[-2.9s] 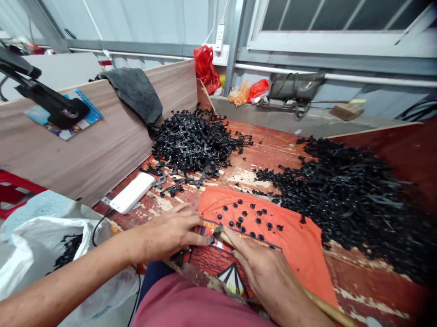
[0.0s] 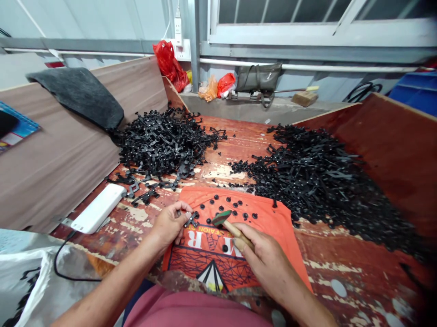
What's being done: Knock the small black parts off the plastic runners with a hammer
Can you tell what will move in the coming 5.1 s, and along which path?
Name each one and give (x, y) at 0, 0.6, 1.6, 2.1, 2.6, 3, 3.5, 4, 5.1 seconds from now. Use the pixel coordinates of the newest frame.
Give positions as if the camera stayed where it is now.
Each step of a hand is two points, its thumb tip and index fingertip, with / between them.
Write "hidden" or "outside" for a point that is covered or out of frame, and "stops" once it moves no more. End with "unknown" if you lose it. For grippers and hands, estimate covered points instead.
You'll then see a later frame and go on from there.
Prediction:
green-headed hammer with wooden handle: (229, 226) (217, 219) (226, 195) (232, 206) (230, 208) (230, 209) (218, 200) (210, 204) (290, 180)
black plastic runner: (190, 221) (190, 219) (185, 205) (190, 203) (190, 205) (190, 205) (191, 204) (192, 205) hidden
left hand: (197, 211)/(191, 214) (195, 213)/(190, 214) (191, 203)/(186, 197) (200, 198)/(192, 191) (200, 200)/(191, 194) (201, 201)/(192, 195) (202, 200)/(193, 197) (201, 201)/(193, 198) (186, 158)/(176, 145)
right hand: (237, 237)/(225, 226) (227, 229)/(212, 212) (228, 210)/(219, 190) (240, 217)/(230, 200) (239, 218)/(229, 201) (238, 219)/(228, 202) (228, 212)/(217, 192) (221, 211)/(210, 194) (290, 180)/(291, 174)

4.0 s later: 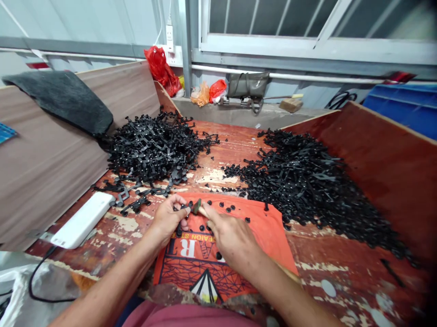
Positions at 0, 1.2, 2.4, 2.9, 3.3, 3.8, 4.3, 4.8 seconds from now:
green-headed hammer with wooden handle: (203, 211) (280, 183) (237, 202) (223, 250) (224, 249) (241, 222) (240, 220) (235, 213)
black plastic runner: hidden hidden (220, 221) (212, 217) (200, 219) (199, 213) stops
left hand: (194, 208)/(185, 205) (178, 165)/(168, 152) (231, 223)/(229, 219) (218, 215)/(211, 195) (206, 207)/(198, 209) (202, 203)/(198, 206) (204, 205)/(201, 208) (205, 206)/(201, 210)
right hand: (214, 218)/(203, 201) (280, 184)/(281, 178) (229, 213)/(228, 218) (242, 251)/(228, 254) (242, 253)/(217, 241) (247, 232)/(237, 227) (246, 229)/(235, 220) (241, 222)/(229, 209)

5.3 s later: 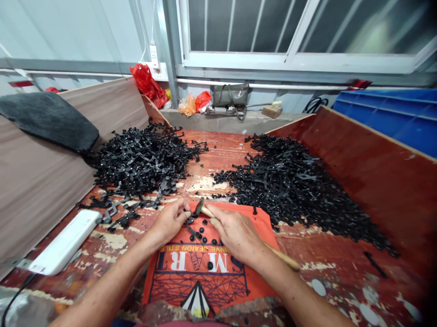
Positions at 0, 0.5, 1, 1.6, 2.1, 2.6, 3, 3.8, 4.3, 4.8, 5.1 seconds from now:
green-headed hammer with wooden handle: (206, 211) (210, 201) (216, 202) (224, 208) (222, 209) (227, 207) (215, 220) (214, 227) (215, 225) (230, 232) (227, 233)
black plastic runner: (190, 224) (189, 226) (189, 222) (200, 231) (200, 232) (201, 234) (201, 234) (195, 262) (193, 255) (185, 246) (185, 247)
left hand: (190, 212)/(189, 212) (188, 212)/(185, 215) (189, 208)/(186, 211) (200, 217)/(198, 220) (202, 218)/(199, 221) (202, 218)/(199, 222) (201, 219)/(200, 224) (201, 249)/(196, 245) (192, 240)/(194, 227) (190, 233)/(183, 239) (192, 237)/(185, 240)
right hand: (214, 219)/(204, 205) (213, 213)/(205, 197) (222, 211)/(214, 193) (230, 216)/(221, 200) (230, 219)/(219, 200) (231, 218)/(221, 199) (224, 228)/(214, 212) (200, 240)/(200, 233) (198, 238)/(203, 236) (225, 245)/(219, 237) (224, 244)/(216, 234)

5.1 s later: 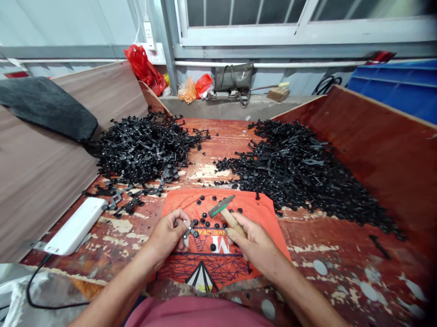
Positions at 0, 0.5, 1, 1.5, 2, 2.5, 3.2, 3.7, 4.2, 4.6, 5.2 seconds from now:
green-headed hammer with wooden handle: (229, 217) (217, 216) (219, 218) (208, 219) (211, 209) (216, 209) (214, 217) (215, 213) (213, 214) (238, 240) (245, 249)
black plastic runner: (188, 231) (189, 229) (187, 229) (188, 230) (188, 229) (189, 228) (191, 229) (190, 229) (178, 227) (177, 229) (203, 249)
left hand: (195, 221)/(188, 225) (193, 217)/(188, 222) (193, 218)/(187, 222) (194, 218)/(189, 224) (193, 217)/(186, 223) (192, 218)/(186, 222) (194, 218)/(187, 223) (192, 219)/(187, 225) (175, 212)/(175, 197) (179, 234)/(175, 240) (203, 241)/(192, 260)
right hand: (226, 227)/(218, 218) (225, 226)/(212, 212) (226, 227)/(213, 212) (217, 228)/(204, 212) (218, 220)/(207, 200) (224, 221)/(213, 201) (223, 228)/(211, 209) (218, 228)/(207, 206) (221, 224)/(212, 203) (247, 252)/(232, 232) (253, 261)/(240, 241)

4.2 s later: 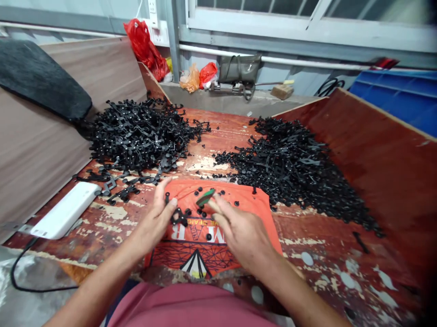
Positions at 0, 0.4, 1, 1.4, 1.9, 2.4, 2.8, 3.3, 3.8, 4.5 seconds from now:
green-headed hammer with wooden handle: (212, 203) (235, 230) (241, 238) (241, 238) (237, 237) (235, 232) (224, 234) stops
black plastic runner: (177, 214) (176, 216) (200, 237) (207, 243) (206, 242) (205, 242) (204, 242) (189, 235) (193, 234) (190, 215)
left hand: (175, 199)/(174, 185) (178, 221)/(173, 227) (201, 228)/(189, 246) (208, 232)/(198, 249) (205, 232)/(200, 246) (206, 233)/(200, 245) (205, 231)/(201, 234) (185, 248)/(189, 232) (186, 231)/(189, 236) (190, 208)/(186, 216)
right hand: (220, 213)/(212, 193) (243, 241)/(230, 222) (248, 250)/(236, 231) (247, 249)/(236, 231) (247, 250)/(234, 226) (239, 250)/(230, 225) (231, 248)/(224, 223) (232, 247)/(223, 224) (232, 246)/(223, 224) (231, 248)/(221, 227)

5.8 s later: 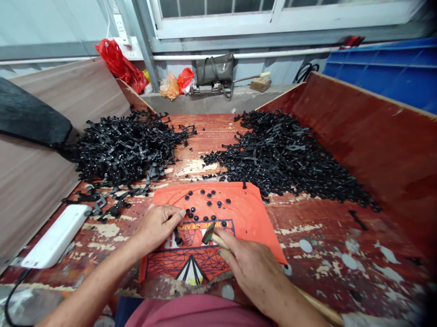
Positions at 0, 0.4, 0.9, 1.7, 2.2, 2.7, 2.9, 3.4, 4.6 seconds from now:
green-headed hammer with wooden handle: (216, 238) (216, 238) (210, 215) (197, 211) (202, 211) (255, 148) (243, 155) (270, 146) (244, 216)
black plastic runner: hidden hidden hidden hidden hidden hidden hidden (250, 172) (177, 224)
left hand: (185, 212)/(176, 230) (188, 214)/(172, 230) (184, 216)/(174, 231) (186, 214)/(182, 230) (190, 216)/(185, 230) (157, 159)/(158, 151) (188, 205)/(193, 207) (208, 219)/(213, 208) (179, 210)/(171, 225)
right hand: (224, 250)/(213, 231) (224, 248)/(212, 231) (219, 224)/(207, 207) (207, 220)/(198, 202) (210, 223)/(201, 205) (253, 158)/(254, 154) (243, 157)/(244, 150) (265, 145)/(261, 141) (248, 225)/(238, 220)

